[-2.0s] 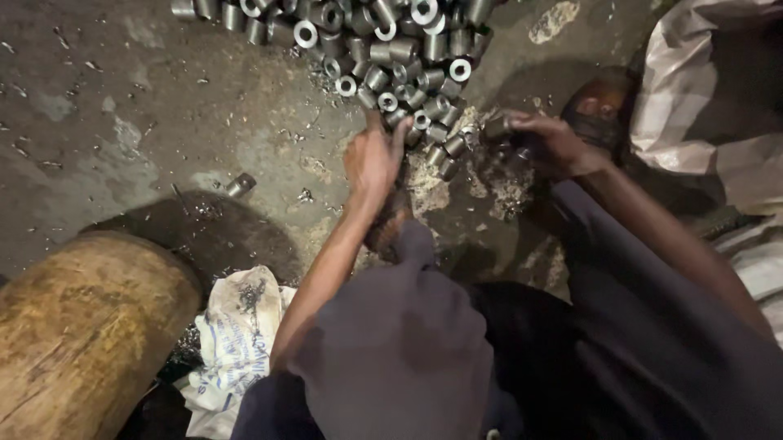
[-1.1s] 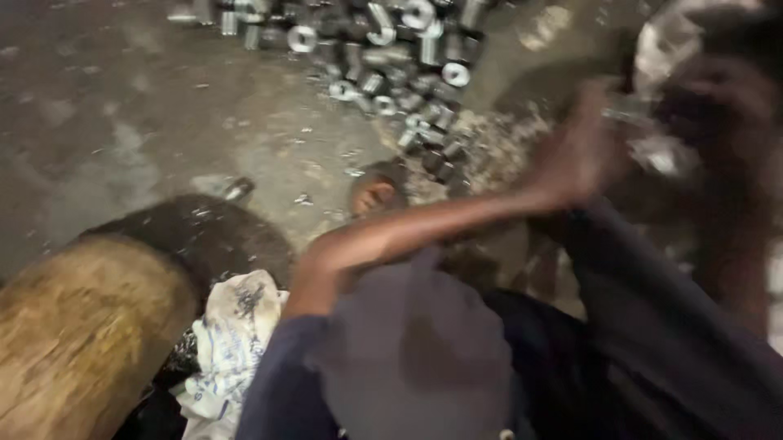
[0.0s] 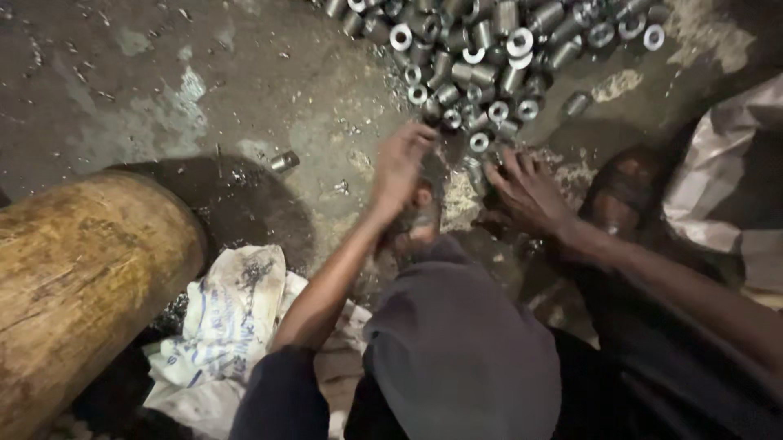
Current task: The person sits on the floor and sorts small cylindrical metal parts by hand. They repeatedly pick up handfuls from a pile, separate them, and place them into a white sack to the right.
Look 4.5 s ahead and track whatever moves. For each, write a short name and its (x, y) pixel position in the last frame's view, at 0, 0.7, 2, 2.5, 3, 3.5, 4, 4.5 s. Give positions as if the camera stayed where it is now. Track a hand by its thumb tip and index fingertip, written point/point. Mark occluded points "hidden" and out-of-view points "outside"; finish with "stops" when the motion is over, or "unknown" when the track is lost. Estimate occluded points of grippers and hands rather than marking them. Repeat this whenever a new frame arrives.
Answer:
handful of metal bushings: (426, 125) (295, 34) (600, 141) hidden hidden hidden hidden hidden
handful of metal bushings: (487, 169) (484, 183) (699, 180) hidden hidden hidden hidden hidden
handful of metal bushings: hidden hidden hidden hidden (599, 58) (590, 68) (614, 124) (622, 161)
handful of metal bushings: hidden hidden (491, 178) (470, 167) (474, 160) (483, 175) (476, 160) (527, 115)
left hand: (424, 139)/(430, 134) (304, 33)/outside (604, 134)/(615, 126) (485, 192)/(492, 155) (478, 204)/(495, 172) (460, 193)/(499, 189) (462, 171)/(486, 164) (537, 140)/(543, 100)
right hand: (496, 203)/(486, 169) (512, 212)/(481, 197) outside/(737, 131) unknown

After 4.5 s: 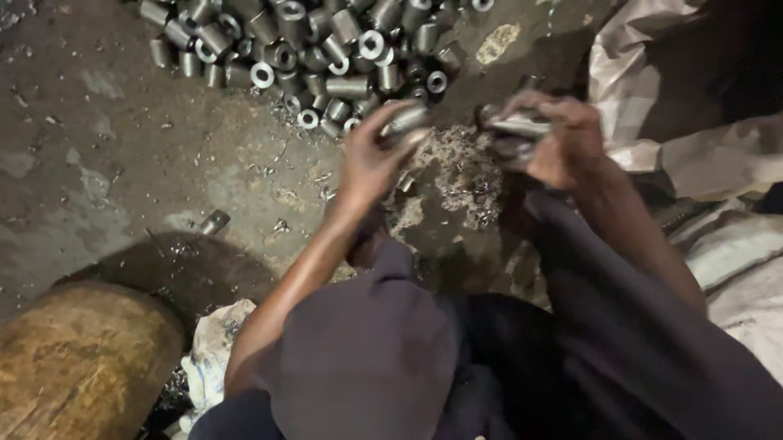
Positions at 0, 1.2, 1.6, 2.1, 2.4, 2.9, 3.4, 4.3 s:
handful of metal bushings: hidden (387, 181) (289, 124) (293, 125) (512, 121) hidden hidden hidden
handful of metal bushings: hidden (489, 97) (508, 64) (490, 109) (610, 149) hidden hidden hidden
handful of metal bushings: hidden hidden hidden hidden hidden hidden (352, 137) (334, 169)
handful of metal bushings: hidden hidden hidden hidden hidden hidden (425, 84) (478, 124)
left hand: (430, 137)/(423, 97) (385, 174)/(394, 163) (299, 106)/(303, 116) (301, 116)/(297, 113) (521, 131)/(511, 102) (320, 123)/(276, 119) (358, 151)/(333, 120) (360, 178)/(350, 152)
right hand: (559, 97)/(514, 112) (487, 125)/(483, 104) (483, 81)/(492, 47) (479, 88)/(474, 75) (644, 104)/(603, 103) (448, 119)/(440, 73) (421, 129)/(422, 92) (513, 102)/(475, 101)

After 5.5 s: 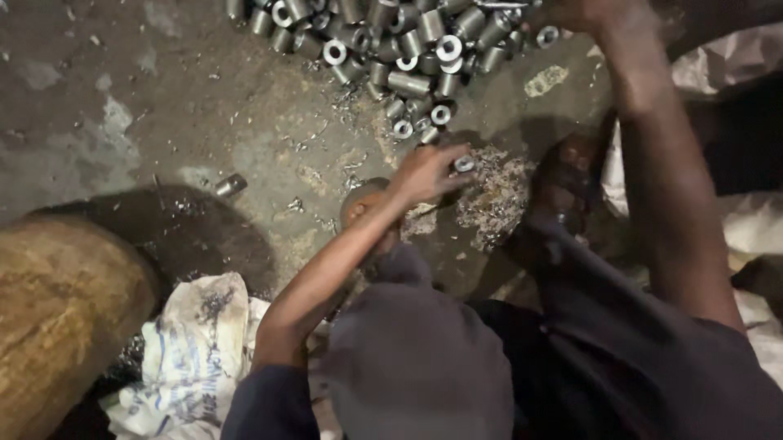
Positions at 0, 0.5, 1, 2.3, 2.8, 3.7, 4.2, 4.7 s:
handful of metal bushings: (462, 164) (361, 89) outside (551, 115) hidden hidden hidden hidden
handful of metal bushings: hidden hidden (569, 2) (639, 146) hidden hidden hidden hidden
handful of metal bushings: hidden hidden hidden hidden hidden (240, 14) (236, 28) (230, 52)
handful of metal bushings: hidden hidden hidden hidden hidden (549, 39) (556, 44) (539, 146)

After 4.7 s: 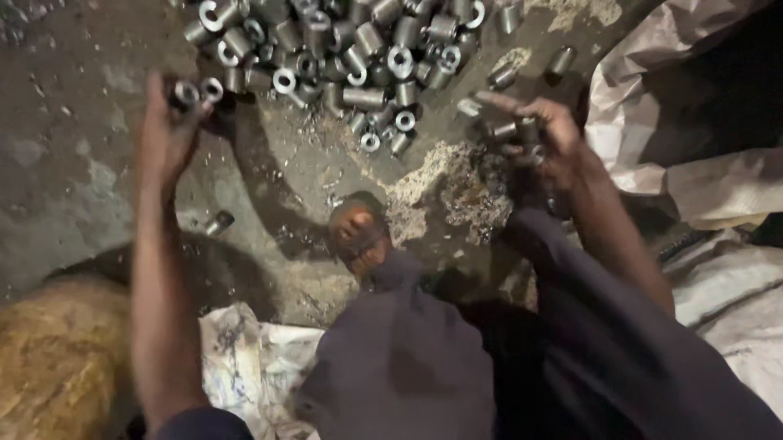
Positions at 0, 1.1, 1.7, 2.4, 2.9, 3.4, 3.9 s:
steel bushing: hidden (322, 163) (451, 149) (459, 166) (466, 167) (468, 171) hidden
steel bushing: hidden hidden (489, 146) (497, 161) (504, 166) (504, 168) hidden
left hand: (210, 109)/(189, 85) (344, 165)/(339, 149) (459, 174)/(458, 129) (466, 193)/(471, 146) (476, 197)/(482, 144) (477, 202)/(482, 146) (217, 93)/(190, 70)

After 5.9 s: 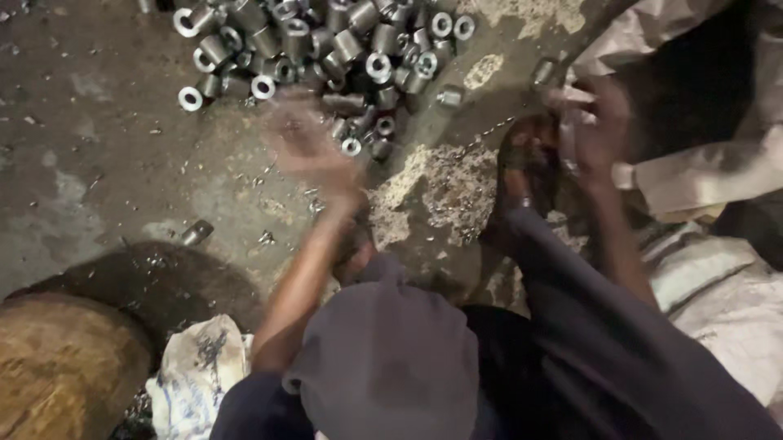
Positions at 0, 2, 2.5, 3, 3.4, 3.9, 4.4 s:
handful of metal bushings: hidden (494, 124) (506, 149) hidden hidden hidden hidden
handful of metal bushings: hidden hidden (273, 142) (298, 156) (315, 163) (330, 166) (323, 174)
handful of metal bushings: hidden hidden hidden hidden (445, 79) (460, 76) (479, 100)
left hand: (326, 112)/(289, 91) outside (236, 139)/(273, 123) (271, 139)/(299, 143) (283, 151)/(296, 137) (321, 142)/(326, 127) (314, 152)/(316, 138)
right hand: (568, 98)/(583, 65) (562, 68)/(490, 85) (524, 123)/(497, 129) (547, 77)/(548, 51) (424, 102)/(455, 23) (434, 95)/(456, 41) (497, 84)/(472, 64)

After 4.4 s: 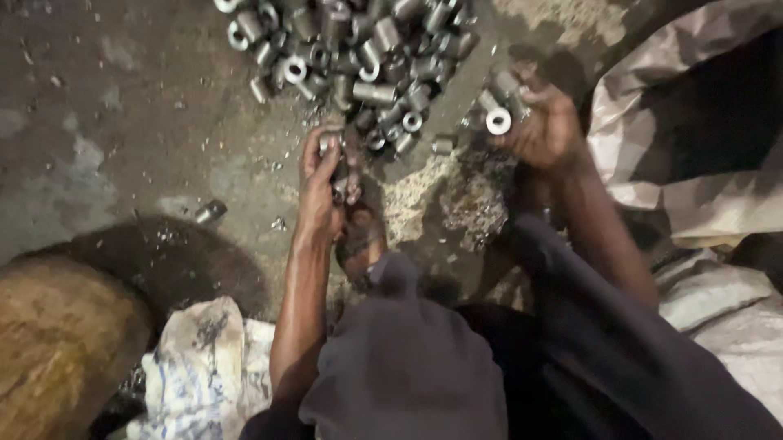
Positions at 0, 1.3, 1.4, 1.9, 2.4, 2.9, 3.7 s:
handful of metal bushings: (339, 165) (361, 169) (368, 166) (447, 160) hidden hidden hidden
small steel bushing: (443, 145) (448, 148) (432, 166) hidden hidden hidden hidden
handful of metal bushings: hidden hidden hidden hidden hidden (276, 85) (291, 74)
handful of metal bushings: hidden hidden hidden hidden hidden (450, 77) (444, 115)
left hand: (333, 142)/(336, 129) (354, 138)/(370, 134) (353, 137)/(376, 134) (456, 126)/(459, 115) (324, 74)/(268, 61) (316, 102)/(279, 68) (311, 71)/(281, 58)
right hand: (522, 91)/(498, 69) (450, 166)/(441, 150) (446, 171)/(418, 164) (580, 153)/(572, 142) (445, 121)/(482, 35) (413, 134)/(433, 71) (449, 141)/(428, 118)

